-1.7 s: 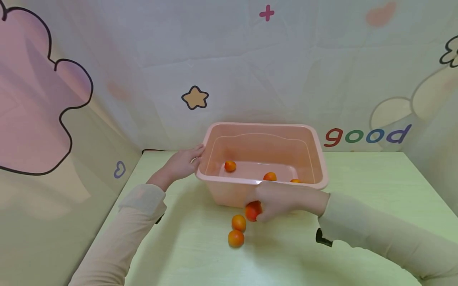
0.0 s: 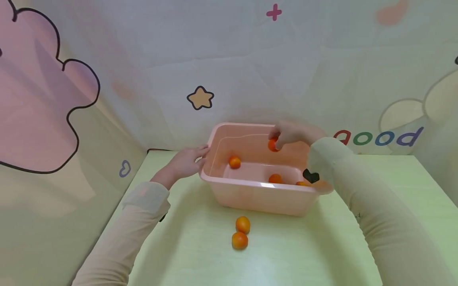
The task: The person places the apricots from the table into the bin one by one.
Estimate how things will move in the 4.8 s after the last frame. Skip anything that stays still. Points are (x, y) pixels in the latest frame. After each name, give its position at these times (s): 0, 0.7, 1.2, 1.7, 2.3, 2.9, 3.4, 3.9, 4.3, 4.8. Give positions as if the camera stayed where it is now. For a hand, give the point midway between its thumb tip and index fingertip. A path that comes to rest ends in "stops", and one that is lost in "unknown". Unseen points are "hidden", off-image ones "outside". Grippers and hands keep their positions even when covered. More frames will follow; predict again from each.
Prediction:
red-orange apricot: (273, 145) (273, 153) (272, 161) (267, 165) (267, 165) hidden hidden hidden hidden hidden
right hand: (272, 145) (273, 154) (270, 162) (270, 155) (269, 148) (269, 166) (271, 187) (266, 213) (256, 220) (244, 222)

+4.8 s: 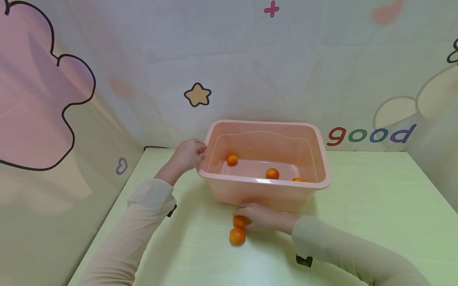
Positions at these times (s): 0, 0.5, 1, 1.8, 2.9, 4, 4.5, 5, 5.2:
yellow-orange apricot: (240, 221) (243, 217) (253, 208) (264, 151) (276, 143) (288, 167) stops
right hand: (241, 218) (243, 215) (253, 206) (264, 154) (274, 143) (277, 147) (271, 147) (248, 172) (241, 183)

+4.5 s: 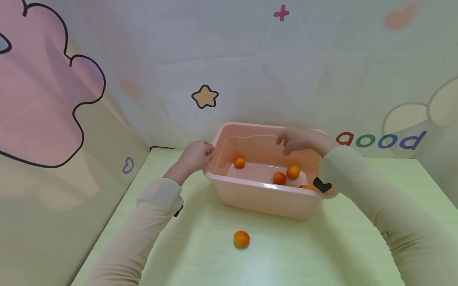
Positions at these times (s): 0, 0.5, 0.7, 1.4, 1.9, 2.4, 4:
orange apricot with red blush: (242, 239) (242, 239) (242, 239) (242, 239) (241, 239) (241, 235) (256, 150)
right hand: (278, 150) (254, 174) (248, 186) (244, 226) (241, 235) (243, 233) (256, 156)

